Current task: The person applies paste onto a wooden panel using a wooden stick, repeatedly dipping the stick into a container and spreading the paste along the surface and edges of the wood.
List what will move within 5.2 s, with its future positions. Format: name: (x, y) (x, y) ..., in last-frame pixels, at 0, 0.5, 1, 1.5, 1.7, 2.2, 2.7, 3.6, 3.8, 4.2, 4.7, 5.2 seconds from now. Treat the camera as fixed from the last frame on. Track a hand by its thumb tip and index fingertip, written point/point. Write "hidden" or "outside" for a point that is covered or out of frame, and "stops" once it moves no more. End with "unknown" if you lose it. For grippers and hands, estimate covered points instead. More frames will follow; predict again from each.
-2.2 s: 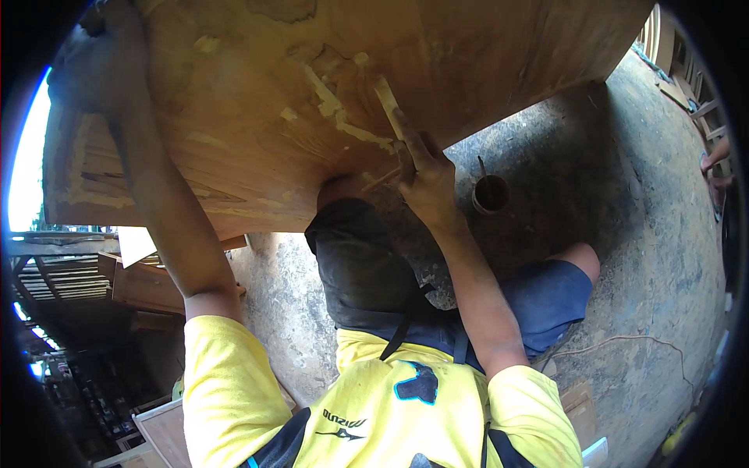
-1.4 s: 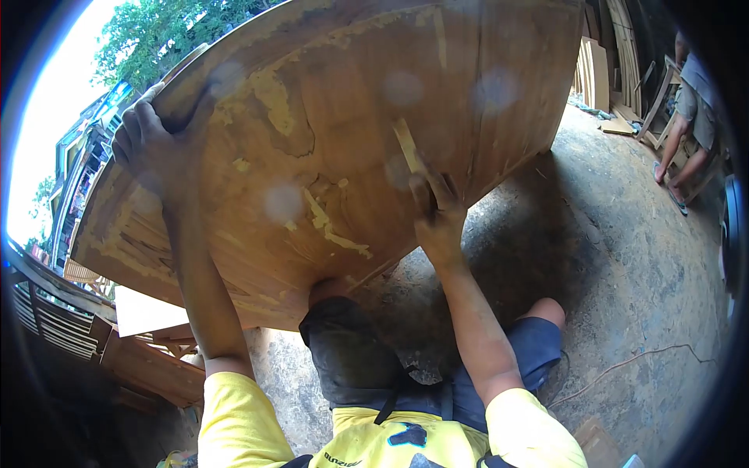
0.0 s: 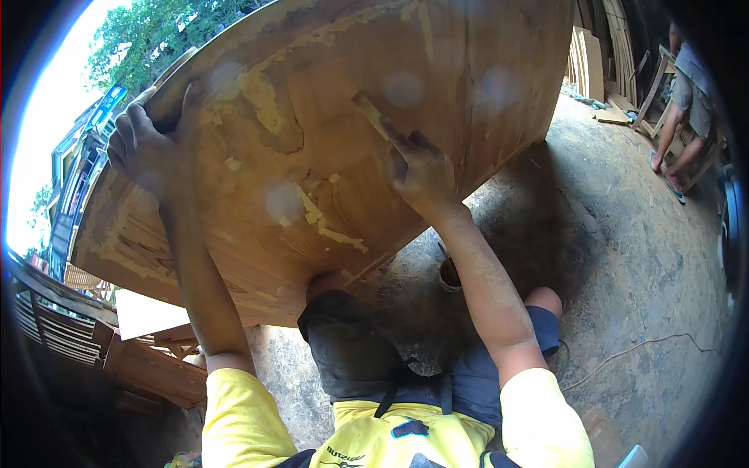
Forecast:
flat wooden spreading stick: (377, 121) (385, 138) (441, 244) (450, 262) (461, 265) (466, 272) (462, 272) (487, 270) (487, 251) (445, 207) (437, 201) (433, 196)
left hand: (196, 89)/(151, 97) (192, 91)/(150, 94) (216, 120)/(187, 116) (363, 462)/(398, 465) (358, 444)/(380, 447) (329, 425)/(350, 436) (449, 316)/(447, 289) (427, 272)/(430, 243) (358, 179)/(351, 146) (182, 73)/(165, 59) (172, 69)/(154, 66) (175, 65)/(150, 72)
right hand: (397, 149)/(386, 120) (399, 163)/(390, 138) (448, 253)/(445, 240) (463, 268)/(456, 262) (470, 269)/(464, 263) (468, 273)/(470, 276) (465, 273)/(467, 275) (496, 280)/(491, 281) (488, 252)/(479, 253) (440, 214)/(440, 204) (433, 215)/(440, 199) (428, 210)/(435, 194)

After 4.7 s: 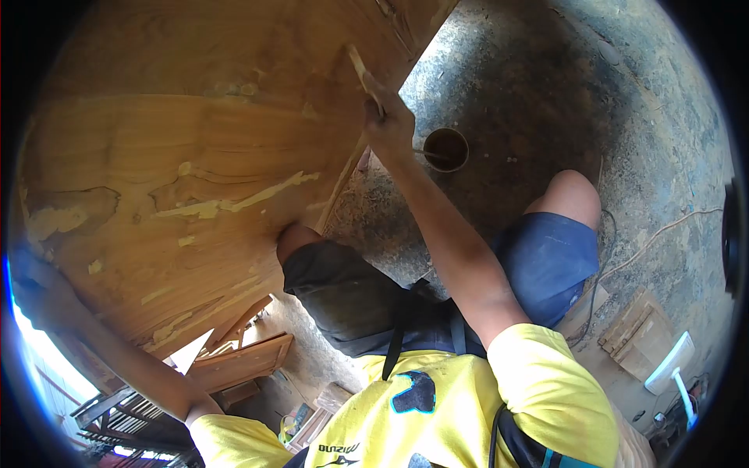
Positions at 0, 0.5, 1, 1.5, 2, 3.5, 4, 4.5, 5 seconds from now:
flat wooden spreading stick: (365, 80) (355, 78) (363, 89) (363, 82) (373, 137) (468, 141) (415, 112) (381, 102) (387, 99)
right hand: (369, 101)/(368, 75) (357, 98)/(356, 73) (367, 106)/(364, 84) (370, 97)/(365, 78) (377, 141)/(369, 124) (475, 143)/(469, 145) (416, 114)/(414, 105) (376, 116)/(384, 102) (384, 112)/(388, 100)

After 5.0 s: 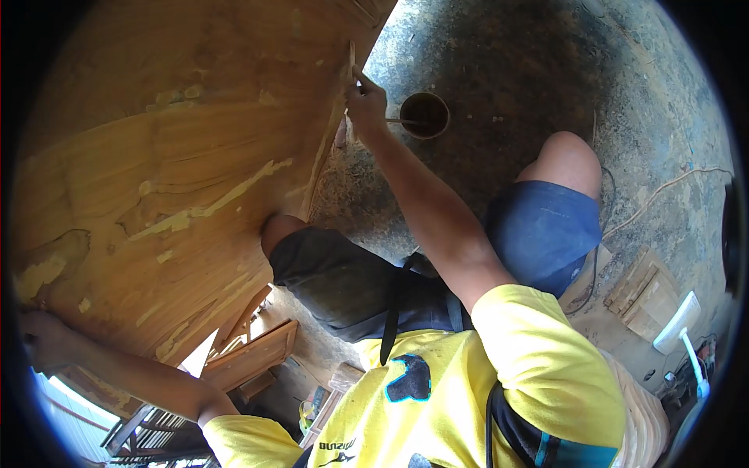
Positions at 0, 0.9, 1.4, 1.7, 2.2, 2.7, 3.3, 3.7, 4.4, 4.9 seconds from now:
flat wooden spreading stick: (352, 70) (351, 69) (336, 89) (329, 90) (280, 93) (288, 93) (309, 120) (327, 133) (319, 152) (323, 152)
right hand: (350, 84)/(354, 71) (348, 77)/(352, 66) (336, 107)/(337, 93) (333, 115)/(332, 100) (297, 122)/(288, 98) (305, 118)/(296, 91) (322, 139)/(318, 117) (353, 160)/(346, 134) (333, 172)/(326, 149) (337, 173)/(333, 151)

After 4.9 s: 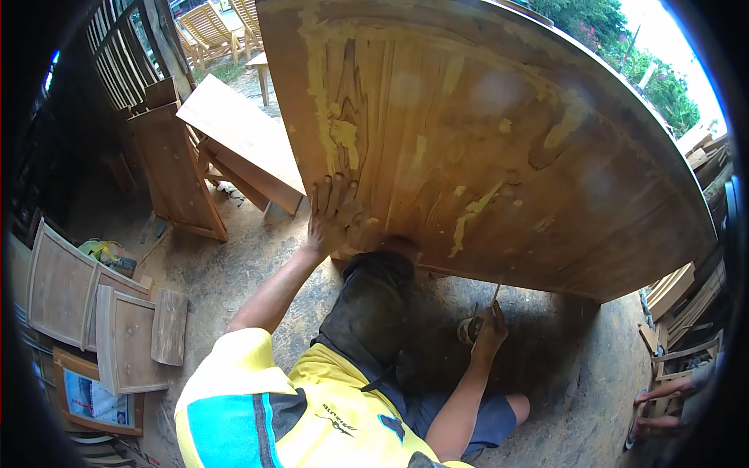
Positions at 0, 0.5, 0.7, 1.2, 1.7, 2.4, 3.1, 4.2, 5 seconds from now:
flat wooden spreading stick: (495, 297) (490, 327) (506, 341) (493, 353) (483, 336) (482, 339) (498, 348) (492, 303) (498, 286)
small round paste container: (468, 331) (468, 331) (468, 331) (468, 331) (476, 329) (477, 330) (475, 338) (458, 368) (458, 368)
left hand: (359, 215)/(352, 184) (387, 254)/(386, 225) (447, 323)/(456, 307) (450, 354)/(470, 343) (460, 345)/(474, 335) (456, 346)/(474, 334) (463, 339)/(467, 336) (527, 113)/(534, 79) (538, 35)/outside
right hand: (489, 308)/(492, 300) (497, 327)/(496, 320) (508, 343)/(509, 334) (494, 367)/(495, 362) (484, 337)/(483, 340) (485, 341)/(487, 341) (498, 354)/(497, 350) (501, 304)/(501, 297) (493, 287)/(497, 287)

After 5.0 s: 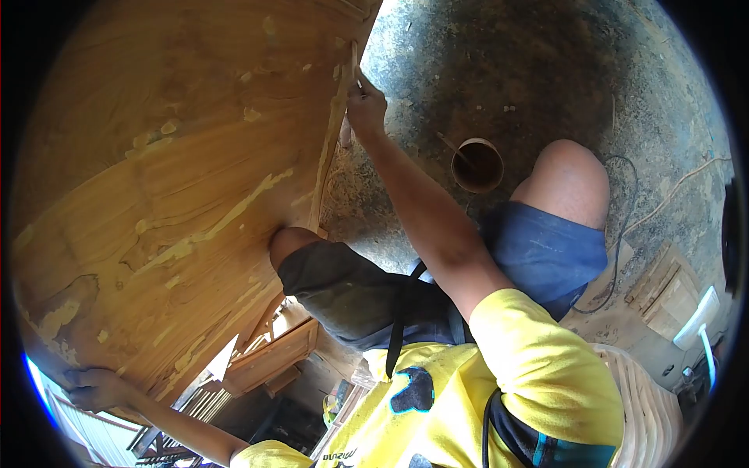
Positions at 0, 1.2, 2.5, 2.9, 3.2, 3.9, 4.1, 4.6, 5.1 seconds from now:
flat wooden spreading stick: (355, 70) (367, 100) (350, 94) (367, 114) (363, 106) (358, 93) (363, 86) (364, 91) (353, 98)
right hand: (353, 83)/(357, 70) (371, 91)/(364, 78) (349, 110)/(351, 92) (371, 105)/(363, 94) (366, 97)/(358, 90) (353, 105)/(355, 87) (363, 97)/(364, 81) (366, 103)/(363, 88) (352, 112)/(354, 94)

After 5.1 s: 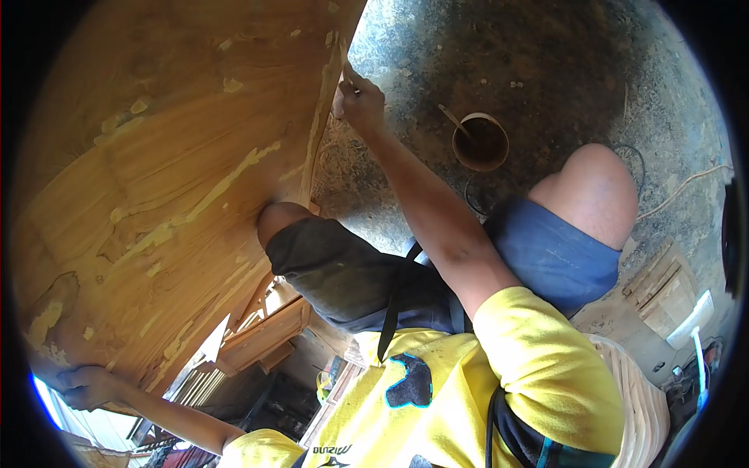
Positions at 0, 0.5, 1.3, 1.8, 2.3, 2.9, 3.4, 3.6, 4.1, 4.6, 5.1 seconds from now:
flat wooden spreading stick: (346, 67) (354, 53) (362, 49) (362, 36) (345, 33) (339, 29) (335, 29) (339, 29) (327, 32) (339, 21) (342, 29)
right hand: (345, 82)/(348, 62) (355, 69)/(352, 50) (363, 64)/(363, 49) (358, 47)/(362, 30) (344, 50)/(349, 33) (338, 49)/(340, 33) (331, 47)/(336, 30) (338, 48)/(341, 33) (323, 49)/(329, 32) (334, 39)/(335, 27) (344, 50)/(347, 33)

